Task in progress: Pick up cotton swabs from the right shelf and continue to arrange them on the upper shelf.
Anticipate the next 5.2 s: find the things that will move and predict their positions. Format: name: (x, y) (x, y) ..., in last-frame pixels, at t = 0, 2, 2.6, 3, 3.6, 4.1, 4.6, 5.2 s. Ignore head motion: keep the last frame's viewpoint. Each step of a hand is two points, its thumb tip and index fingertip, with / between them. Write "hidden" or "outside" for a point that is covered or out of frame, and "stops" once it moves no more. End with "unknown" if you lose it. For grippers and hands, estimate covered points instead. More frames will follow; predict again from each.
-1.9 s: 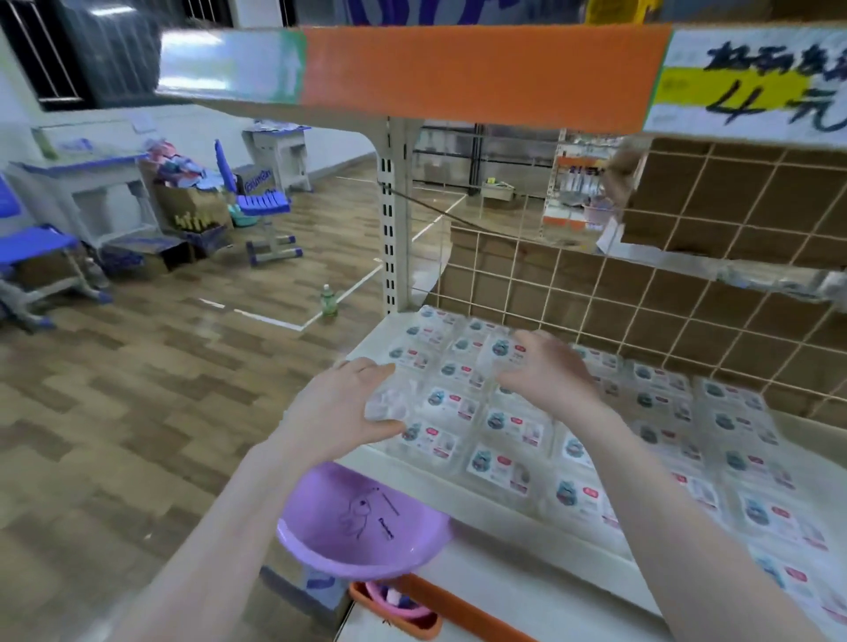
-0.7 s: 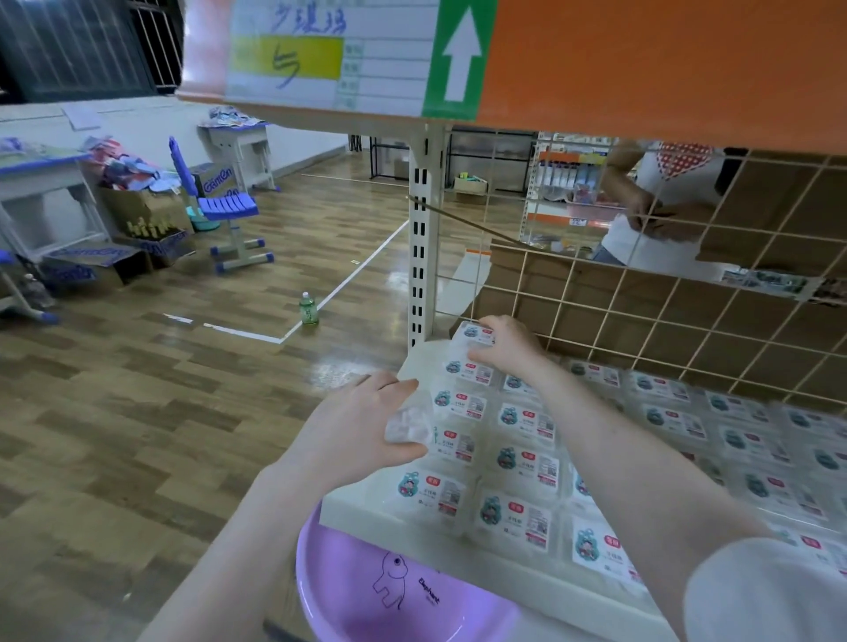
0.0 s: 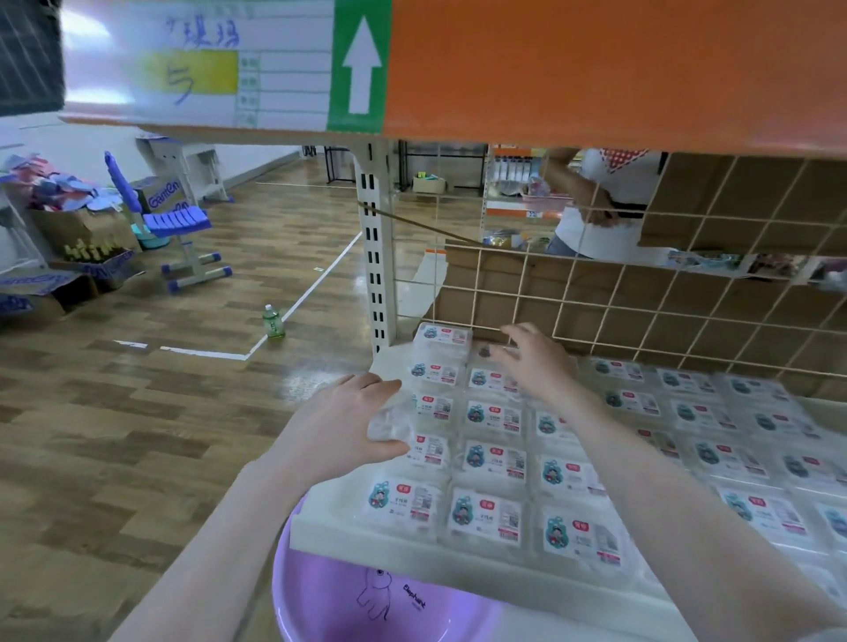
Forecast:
clear cotton swab box: (393, 421) (519, 396) (514, 397) (511, 398) (513, 415) (530, 371) (526, 344) (519, 346)
left hand: (415, 437)/(406, 370) (517, 421)/(507, 380) unknown
right hand: (489, 343)/(500, 324) (598, 414)/(600, 396) (597, 414)/(599, 393) (599, 414)/(600, 394) (596, 413)/(600, 392) (598, 414)/(599, 395) (598, 413)/(599, 401) (598, 413)/(599, 402)

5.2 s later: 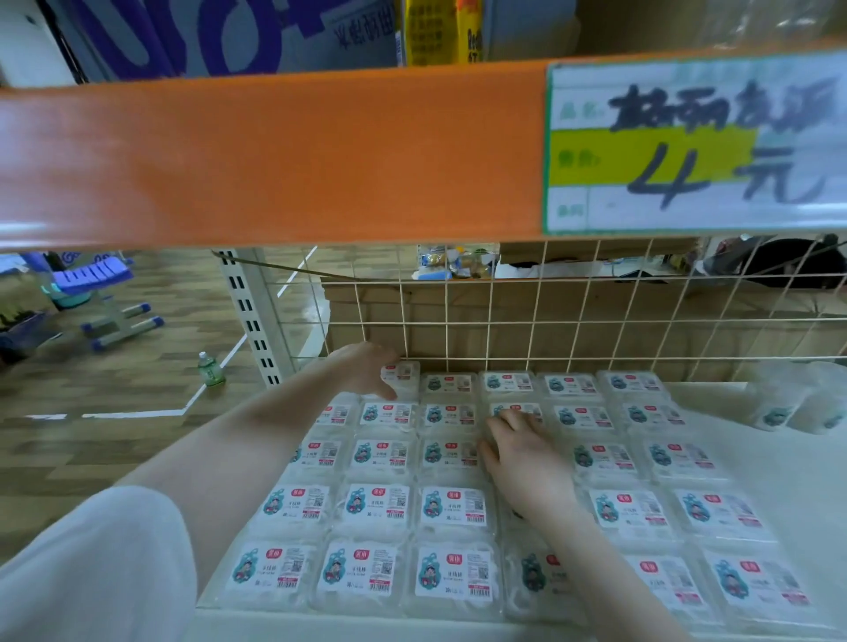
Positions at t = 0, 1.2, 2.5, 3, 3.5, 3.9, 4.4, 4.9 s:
left hand: (396, 396)/(394, 353) (623, 555)/(607, 475) outside outside outside outside outside outside
right hand: (477, 432)/(482, 420) outside outside outside outside outside outside outside

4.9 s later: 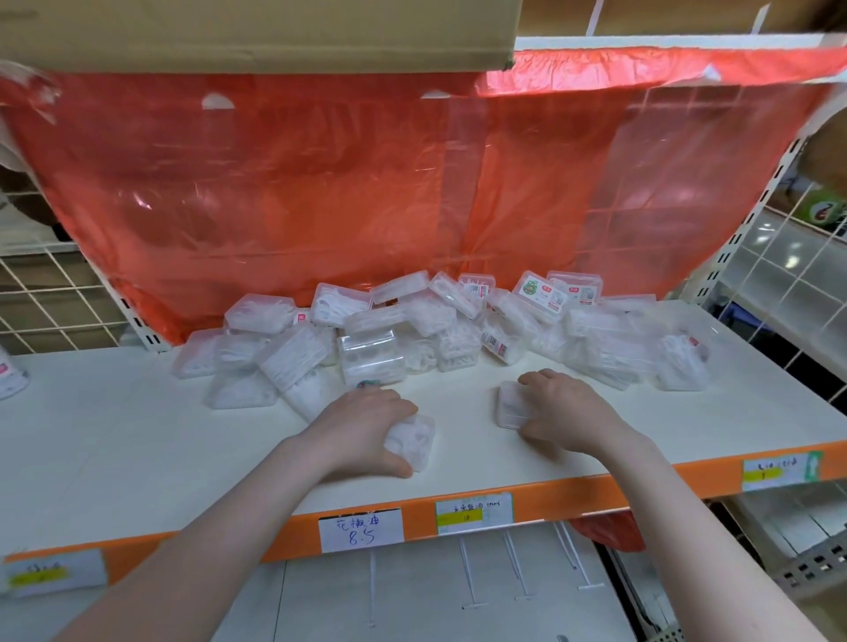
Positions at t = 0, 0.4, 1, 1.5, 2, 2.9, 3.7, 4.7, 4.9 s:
clear cotton swab box: (517, 405) (479, 422) (114, 547) outside outside outside outside outside outside
clear cotton swab box: (409, 441) (362, 428) outside outside outside outside outside outside outside
left hand: (417, 463)/(419, 411) (381, 451)/(366, 389) outside outside outside outside outside outside outside
right hand: (523, 419)/(520, 384) (479, 439)/(483, 394) (118, 568)/(146, 492) outside outside outside outside outside outside

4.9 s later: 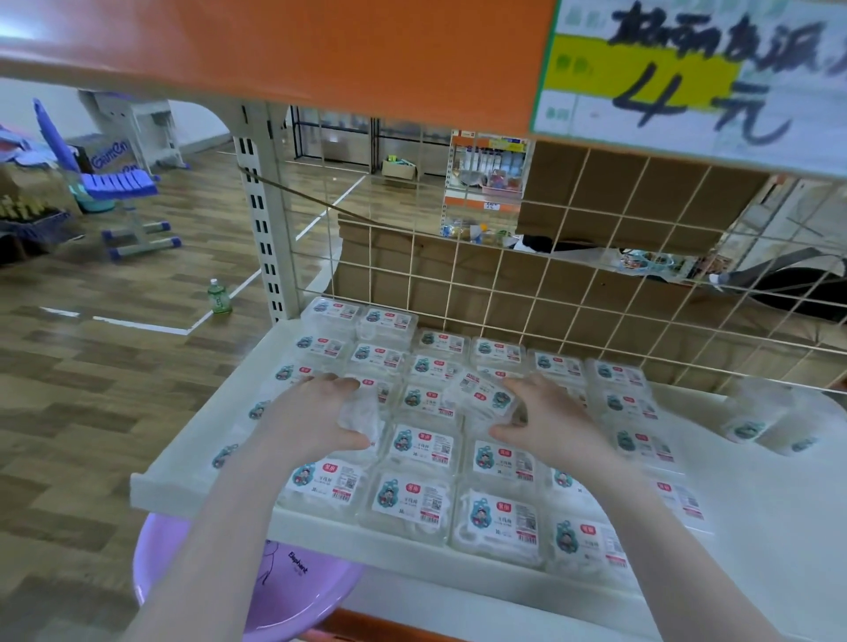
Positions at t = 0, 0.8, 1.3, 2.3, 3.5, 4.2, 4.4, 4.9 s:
clear cotton swab box: (482, 396) (478, 390) (476, 380) (445, 337) (428, 330) stops
clear cotton swab box: (360, 416) (362, 418) (355, 416) (356, 424) (437, 427) (436, 424) (431, 419) (433, 409)
left hand: (371, 434)/(359, 382) (374, 436)/(361, 378) (374, 434)/(359, 381) (376, 437)/(362, 381) (476, 448)/(472, 388) (493, 409)/(495, 403) (485, 392)/(492, 379) (475, 437)/(474, 376)
right hand: (484, 424)/(495, 369) (483, 417)/(450, 355) (451, 405)/(482, 377) (450, 352)/(456, 336) (568, 433)/(574, 409) (583, 448)/(586, 427) (581, 450)/(587, 430) (581, 443)/(584, 418)

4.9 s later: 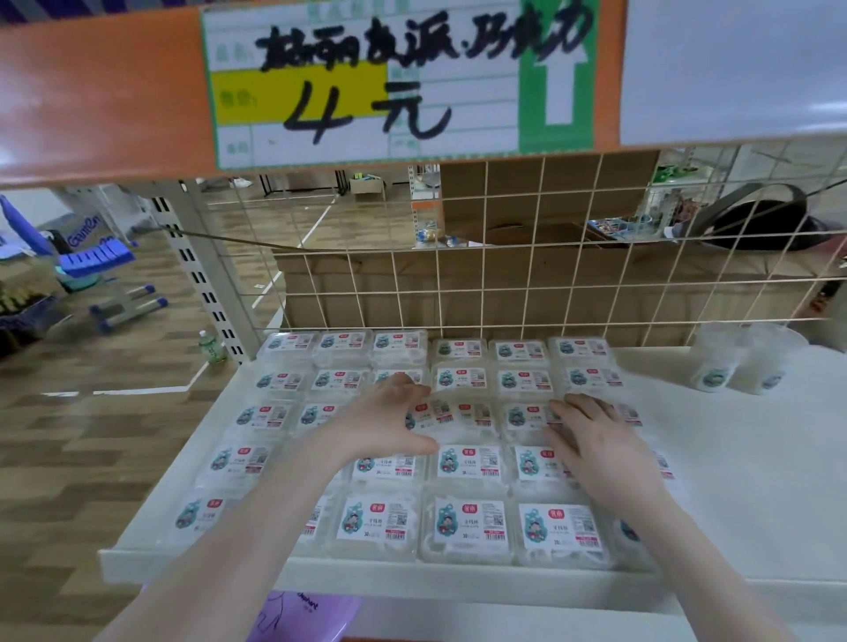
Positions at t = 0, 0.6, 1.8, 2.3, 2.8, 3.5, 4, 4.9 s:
clear cotton swab box: (431, 416) (467, 348) (437, 349) (471, 329) (471, 329) (471, 329) hidden hidden
left hand: (437, 443)/(433, 381) (472, 370)/(474, 335) (463, 358)/(466, 311) (433, 408)/(424, 367) (492, 472)/(485, 419) outside outside outside
right hand: (546, 426)/(549, 401) (548, 433)/(553, 413) (549, 436)/(556, 418) (581, 429)/(590, 408) (749, 630)/(795, 599) outside outside outside

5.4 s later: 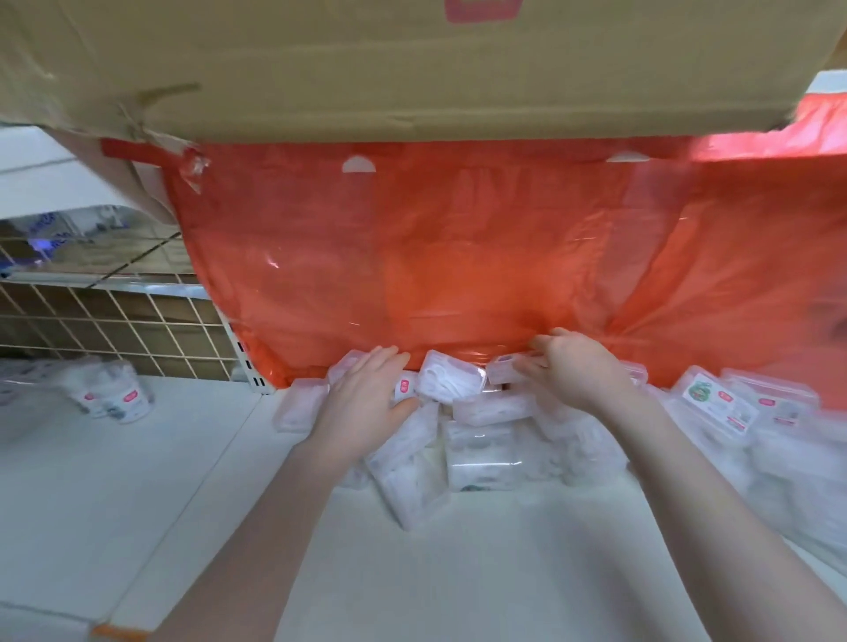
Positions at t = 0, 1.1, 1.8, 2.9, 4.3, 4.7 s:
clear cotton swab box: (511, 368) (515, 367) (520, 397) outside outside outside
clear cotton swab box: (450, 377) (457, 383) (383, 407) outside outside outside
left hand: (419, 389)/(407, 341) (450, 408)/(449, 367) (371, 429)/(380, 373) outside outside outside
right hand: (518, 354)/(535, 353) (521, 385)/(524, 352) (526, 426)/(527, 360) outside outside outside/(4, 341)

